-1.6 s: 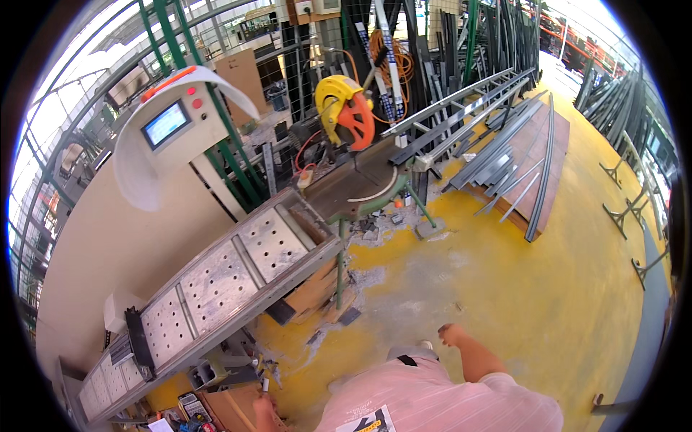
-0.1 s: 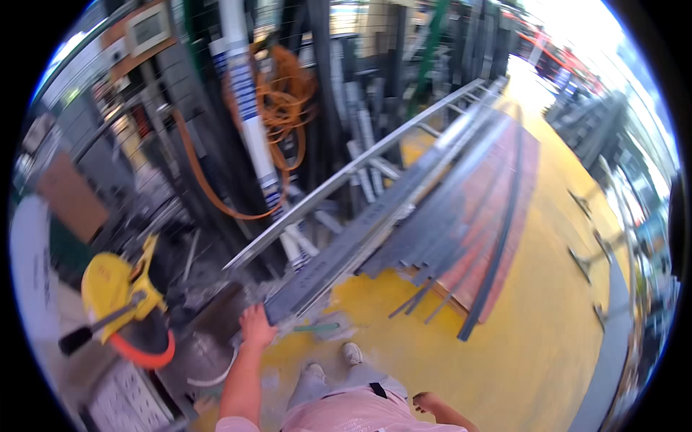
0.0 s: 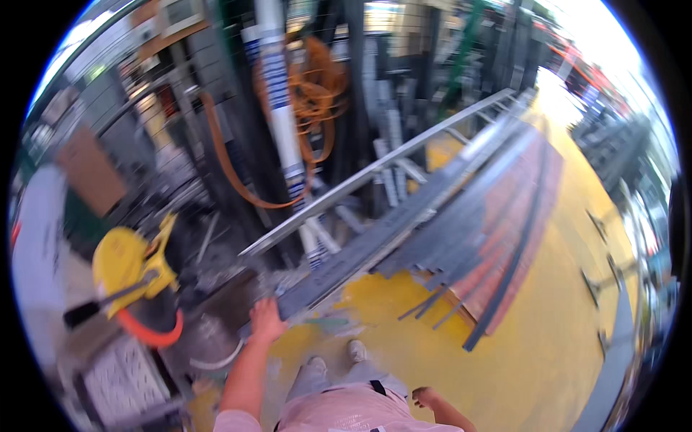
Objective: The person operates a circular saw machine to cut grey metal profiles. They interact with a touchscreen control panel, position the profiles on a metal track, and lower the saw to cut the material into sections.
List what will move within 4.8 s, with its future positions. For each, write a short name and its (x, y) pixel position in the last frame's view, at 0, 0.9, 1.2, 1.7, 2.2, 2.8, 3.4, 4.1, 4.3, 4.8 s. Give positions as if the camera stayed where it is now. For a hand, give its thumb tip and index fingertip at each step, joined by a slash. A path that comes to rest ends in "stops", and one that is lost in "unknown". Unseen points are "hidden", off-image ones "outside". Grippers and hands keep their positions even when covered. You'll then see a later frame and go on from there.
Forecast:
yellow circular saw head with orange guard: (134, 279) (134, 279) (134, 279) (134, 279) (134, 279) (134, 279) (134, 279) (200, 292) (206, 288) (151, 296)
grey metal profile (stock length): (378, 234) (208, 332) (212, 333) (167, 347) (153, 351) (174, 321) (174, 326) (195, 323) (200, 324) (184, 339)
left hand: (286, 323)/(275, 299) (169, 390)/(161, 384) (186, 370)/(189, 369) (179, 354)/(187, 356) (178, 350)/(188, 357) (181, 351)/(188, 356) (178, 348)/(185, 354) (180, 343)/(187, 348) (180, 342)/(187, 347) (165, 347)/(167, 348)
right hand: (413, 395)/(411, 393) (260, 305)/(260, 306) (267, 292)/(269, 292) (258, 296)/(260, 294) (243, 306)/(247, 304) (158, 248)/(167, 235) (68, 262)/(79, 271) (237, 407)/(247, 393) (252, 402)/(260, 394) (171, 390)/(165, 371)

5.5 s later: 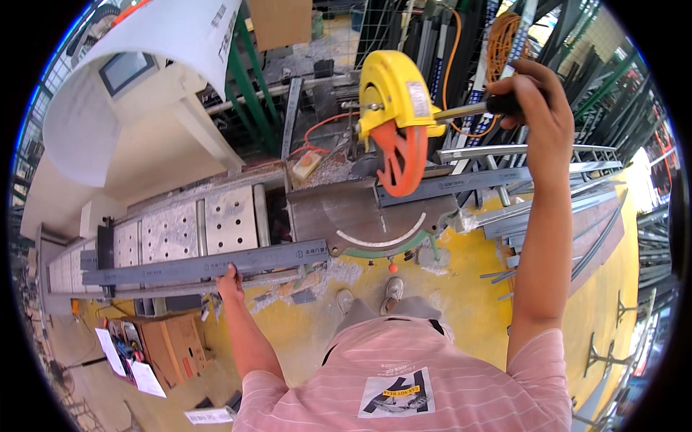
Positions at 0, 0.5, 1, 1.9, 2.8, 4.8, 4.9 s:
grey metal profile (stock length): (476, 180) (476, 178) (412, 192) (336, 209) (355, 204) (469, 171) (471, 172)
grey metal profile section: (211, 266) (196, 279) stops
left hand: (230, 265)/(222, 265) (220, 287)/(214, 289) (339, 228)/(339, 228) (317, 217)/(322, 220) (296, 218)/(301, 223) (228, 276)/(227, 282) (229, 274)/(227, 279)
right hand: (528, 86)/(510, 67) (476, 184)/(473, 188) (415, 199)/(411, 204) (398, 194)/(392, 199) (535, 198)/(506, 202) (475, 145)/(471, 143) (475, 157)/(473, 157)

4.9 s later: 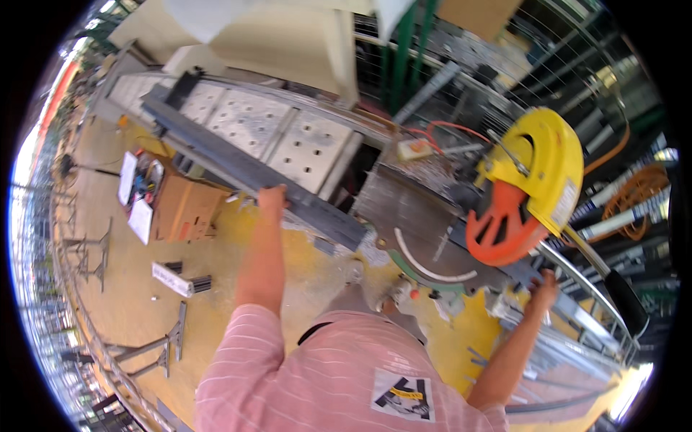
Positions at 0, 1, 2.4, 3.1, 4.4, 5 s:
yellow circular saw head with orange guard: (527, 184) (527, 184) (528, 233) (522, 232) (526, 191) (526, 191)
grey metal profile (stock length): (541, 286) (407, 204) (416, 203) (407, 198) (499, 264) (499, 264)
grey metal profile section: (240, 178) (240, 178) (240, 178) (240, 178) (226, 156) (178, 177)
grey metal profile section: (249, 165) (263, 161) (263, 161) (263, 161) (245, 150) (211, 161)
grey metal profile section: hidden hidden hidden hidden (248, 130) (218, 141)
left hand: (290, 182)/(285, 185) (390, 197)/(393, 202) (388, 189)/(388, 196) (378, 180)/(375, 182) (252, 154)/(254, 160) (233, 169)/(240, 160)
right hand: (554, 278)/(552, 276) (521, 288)/(517, 286) (500, 376)/(473, 379) (428, 380)/(437, 380) (345, 209)/(350, 184) (335, 238)/(336, 209)

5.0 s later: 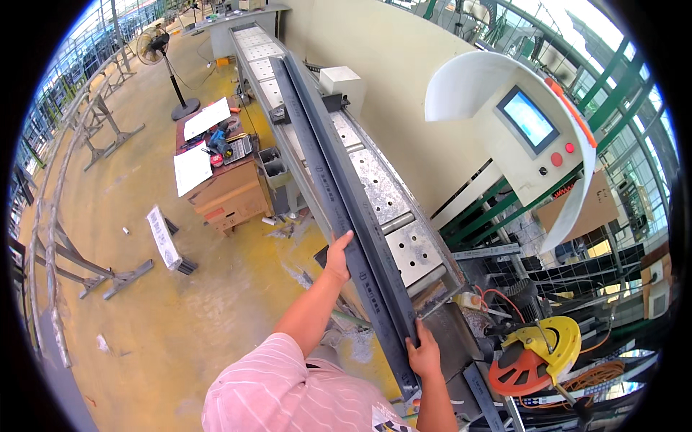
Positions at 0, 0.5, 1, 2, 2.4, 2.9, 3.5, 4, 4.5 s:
grey metal profile section: (333, 216) (258, 339) (151, 359) (53, 331) (41, 304) (43, 295) (36, 290) (27, 291) (27, 291)
grey metal profile section: (343, 214) (284, 315) (175, 333) (65, 320) (49, 296) (50, 289) (45, 287) (37, 289) (37, 289)
grey metal profile section: (355, 200) (309, 272) (183, 306) (60, 296) (44, 273) (49, 247) (40, 238) (43, 286) (44, 284)
left hand: (350, 233)/(355, 229) (295, 334)/(296, 316) (189, 342)/(198, 325) (74, 320)/(72, 318) (50, 296)/(49, 295) (47, 297)/(50, 297) (45, 290)/(47, 296) (38, 286)/(41, 281) (44, 288)/(44, 293)
right hand: (405, 342)/(417, 321) (369, 424)/(385, 413) outside/(307, 428) (121, 345)/(115, 326) (86, 307)/(81, 289) (77, 290)/(72, 272) (67, 281)/(62, 263) (61, 284)/(62, 278) (58, 275)/(59, 272)

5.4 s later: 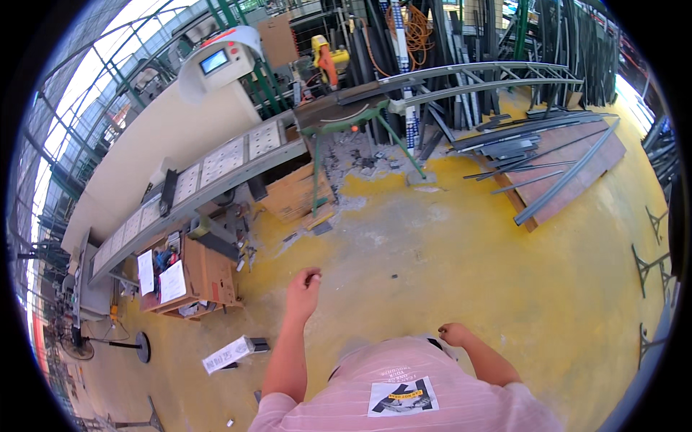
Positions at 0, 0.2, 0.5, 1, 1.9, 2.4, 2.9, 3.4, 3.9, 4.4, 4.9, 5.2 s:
grey metal profile (stock length): (378, 89) (378, 89) (378, 89) (394, 90) (519, 177) (523, 179) hidden hidden hidden hidden hidden hidden
long grey metal profile: (571, 173) (571, 173) (571, 173) (571, 173) (571, 173) (562, 177) (572, 119) (539, 91) (454, 148) (447, 60) (454, 48) (448, 54)
left hand: (316, 279)/(316, 273) (380, 220)/(380, 217) (396, 136)/(394, 135) (375, 97)/(372, 92) (497, 165)/(495, 167) (484, 181)/(479, 185) (529, 157)/(522, 154) (470, 128)/(461, 124) (284, 116)/(276, 124) (271, 81)/(270, 83) (296, 114)/(298, 117) (318, 108)/(320, 113)
right hand: (441, 335)/(440, 330) (477, 322)/(475, 320) (480, 295)/(479, 296) (487, 186)/(487, 189) (508, 176)/(509, 182) (519, 222)/(525, 229) (519, 153)/(520, 163) (506, 134)/(496, 139) (509, 102)/(499, 98) (520, 94)/(510, 94) (504, 74)/(498, 73) (489, 60)/(483, 60)

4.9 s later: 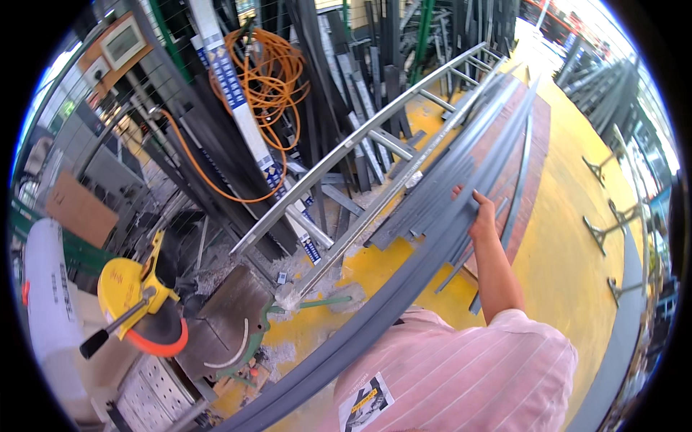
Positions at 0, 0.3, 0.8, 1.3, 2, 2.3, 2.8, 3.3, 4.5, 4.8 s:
yellow circular saw head with orange guard: (138, 305) (138, 305) (138, 305) (138, 305) (138, 305) (138, 305) (138, 305) (138, 305) (148, 315) (153, 324)
long grey metal profile: (409, 281) (387, 269) (337, 282) (356, 252) (359, 207) (324, 233) (301, 238) (302, 240) (274, 257) (303, 224)
left hand: (188, 417)/(188, 406) (195, 379)/(199, 371) (197, 387)/(202, 381) (207, 397)/(215, 393) (263, 314)/(272, 315) (302, 282)/(305, 282) (248, 303)/(253, 302) (247, 300)/(256, 299) (248, 290)/(265, 291) (249, 287)/(263, 287)
right hand: (475, 190)/(463, 185) (456, 181)/(439, 174) (409, 189)/(393, 186) (378, 215)/(381, 199) (369, 239)/(350, 222) (352, 233)/(337, 221) (368, 187)/(348, 173) (358, 196)/(338, 184) (103, 324)/(107, 333) (189, 390)/(181, 391)

